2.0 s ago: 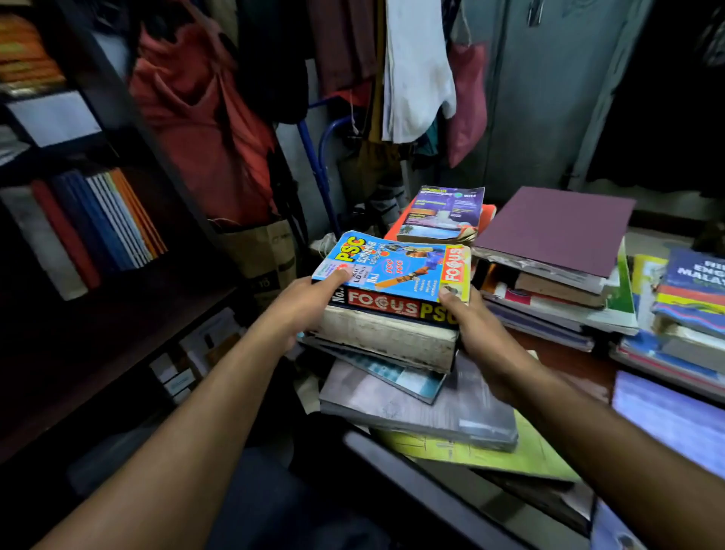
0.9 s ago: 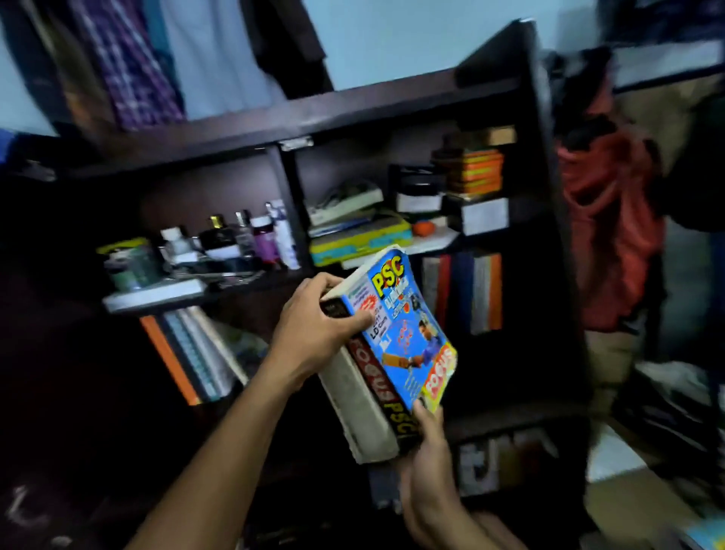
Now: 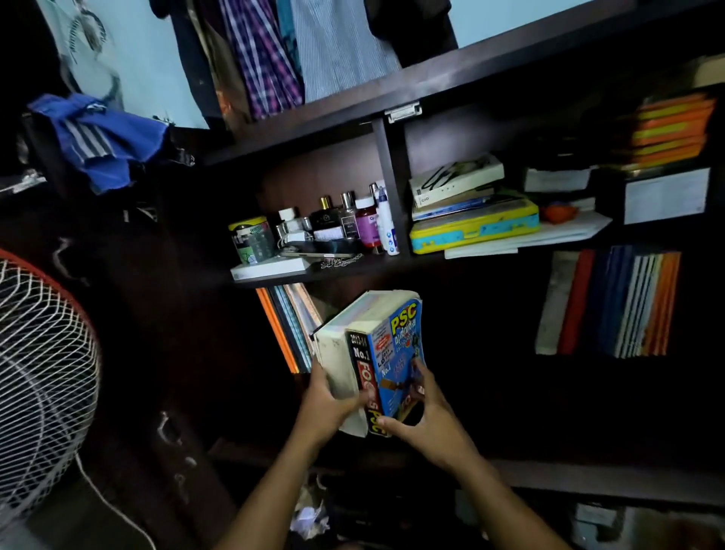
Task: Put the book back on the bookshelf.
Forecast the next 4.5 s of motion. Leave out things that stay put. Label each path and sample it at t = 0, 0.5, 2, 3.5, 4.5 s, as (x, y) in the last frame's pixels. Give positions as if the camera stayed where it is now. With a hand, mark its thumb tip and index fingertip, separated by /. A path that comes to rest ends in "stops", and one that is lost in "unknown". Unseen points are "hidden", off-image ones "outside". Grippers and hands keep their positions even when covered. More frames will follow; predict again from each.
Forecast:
blue Focus PSC book: (389, 363) (392, 360) (396, 309) (398, 308) (400, 314)
thick worn white book: (340, 363) (352, 361) (353, 355) (345, 346) (375, 316)
left hand: (376, 390)/(338, 347) (385, 398)/(363, 377) (370, 390)/(327, 372) (368, 358)/(344, 362) (399, 338)/(371, 318)
right hand: (374, 422)/(416, 353) (377, 415)/(411, 349) (396, 341)/(404, 313) (392, 339)/(411, 318) (396, 341)/(411, 315)

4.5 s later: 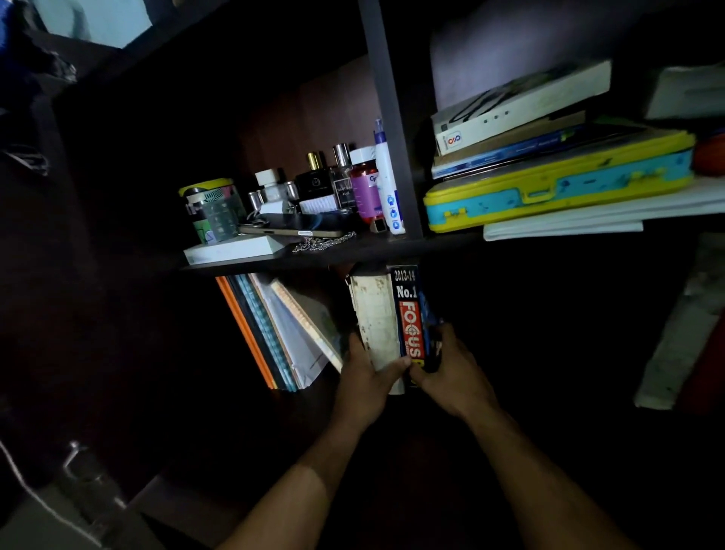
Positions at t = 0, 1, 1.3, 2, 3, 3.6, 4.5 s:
thick worn white book: (376, 323) hidden hidden hidden hidden (389, 340) (389, 340)
waterfall-cover notebook with yellow edges: hidden hidden hidden hidden hidden (449, 475) outside
teal cartoon painter notebook: hidden hidden hidden hidden hidden (602, 518) (649, 535)
teal checked notebook: hidden hidden hidden hidden hidden (465, 520) (464, 424)

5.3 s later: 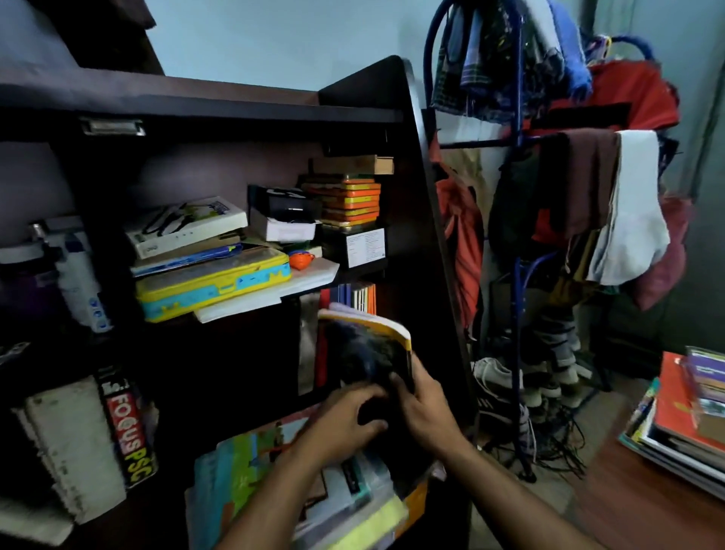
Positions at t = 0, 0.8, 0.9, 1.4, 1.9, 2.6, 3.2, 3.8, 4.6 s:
waterfall-cover notebook with yellow edges: (366, 357) (386, 335) (379, 339) (363, 340) (359, 338) (353, 328) (349, 330) (348, 309) (348, 309)
teal cartoon painter notebook: (266, 471) (266, 471) (266, 471) (266, 471) (266, 471) (266, 471) (266, 471) (307, 436) (352, 351)
left hand: (386, 418)/(392, 393) (353, 375)/(358, 343) (351, 375)/(354, 344) (348, 378)/(350, 343) (352, 373)/(354, 346) (372, 396)/(365, 397) (332, 417)/(333, 384) (327, 380)/(327, 383) (339, 352)/(322, 341)
right hand: (390, 371)/(386, 353) (402, 372)/(409, 351) (399, 373)/(403, 351) (385, 366)/(389, 348) (371, 372)/(380, 344) (363, 384)/(367, 345) (363, 386)/(363, 346) (359, 383)/(363, 355) (384, 372)/(389, 361)

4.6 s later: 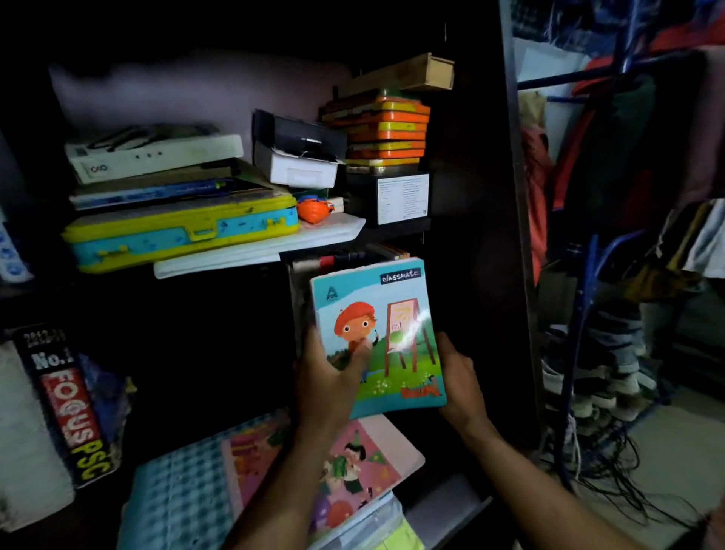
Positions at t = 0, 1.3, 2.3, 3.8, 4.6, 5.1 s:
teal cartoon painter notebook: (377, 337) (409, 343) (404, 341) (376, 304) stops
pink cartoon notebook: (328, 471) (328, 471) (328, 471) (295, 469) (328, 391) (390, 337)
left hand: (359, 337)/(337, 320) (383, 388)/(390, 362) (306, 331)/(241, 301) (353, 396)/(345, 372) (280, 320)/(277, 314) (395, 351)/(391, 331)
right hand: (415, 367)/(423, 353) (436, 353)/(439, 332) (434, 365)/(429, 326) (361, 416)/(363, 400) (389, 385)/(408, 369) (402, 375)/(408, 337)

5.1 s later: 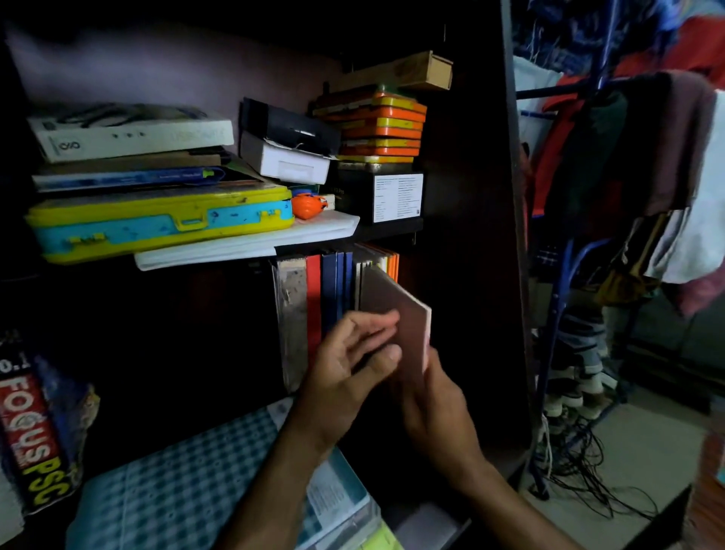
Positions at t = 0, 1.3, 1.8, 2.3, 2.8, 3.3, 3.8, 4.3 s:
pink cartoon notebook: (397, 335) (381, 305) (384, 296) (382, 294) (384, 305) stops
teal checked notebook: (210, 488) (210, 488) (210, 488) (210, 488) (210, 488) (238, 521) outside outside
left hand: (396, 351)/(390, 330) (305, 336)/(251, 293) (313, 336)/(254, 293) (321, 338)/(256, 292) (312, 349)/(257, 297) (263, 444)/(237, 425) (212, 498)/(147, 482) unknown
right hand: (397, 376)/(404, 337) (378, 348)/(386, 321) (376, 363)/(373, 325) (362, 373)/(375, 311) (349, 382)/(368, 324) (316, 453)/(328, 424) (312, 465)/(328, 432) outside

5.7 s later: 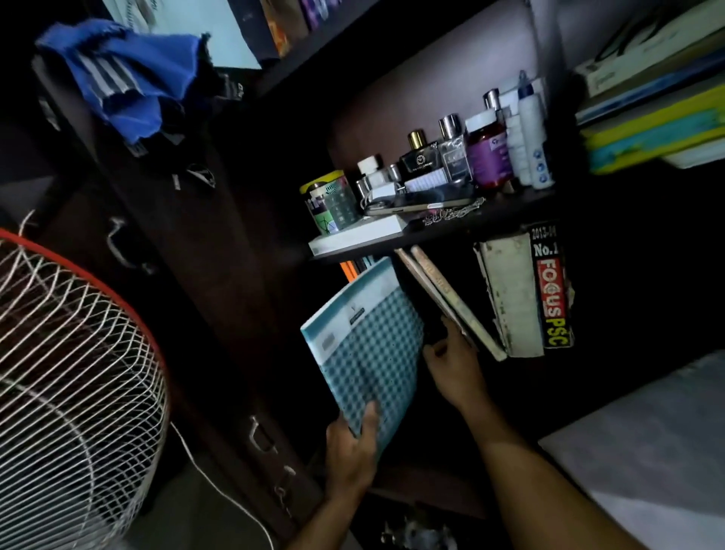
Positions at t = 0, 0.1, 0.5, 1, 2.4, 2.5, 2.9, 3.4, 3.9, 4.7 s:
teal checked notebook: (368, 352) (372, 349) (377, 341) (376, 343) (394, 299) (393, 300) (396, 306) stops
grey plastic-covered book: (646, 465) (646, 465) (646, 465) (646, 465) (646, 465) (646, 465) (646, 465) outside (539, 471) (428, 366)
left hand: (375, 399)/(376, 401) (382, 396)/(386, 400) (392, 375)/(384, 376) (388, 380)/(388, 409) (403, 354)/(405, 358) (403, 353)/(404, 361) (433, 396)/(438, 382) (630, 455)/(579, 397) (473, 444)/(483, 406) (416, 387)/(410, 370)
right hand: (427, 348)/(443, 317) (428, 346)/(443, 316) (434, 333)/(446, 310) (425, 340)/(450, 306) (412, 362)/(410, 353) (408, 364)/(412, 341) (441, 403)/(439, 370) (719, 529)/outside (582, 514)/(572, 426) (476, 365)/(486, 347)

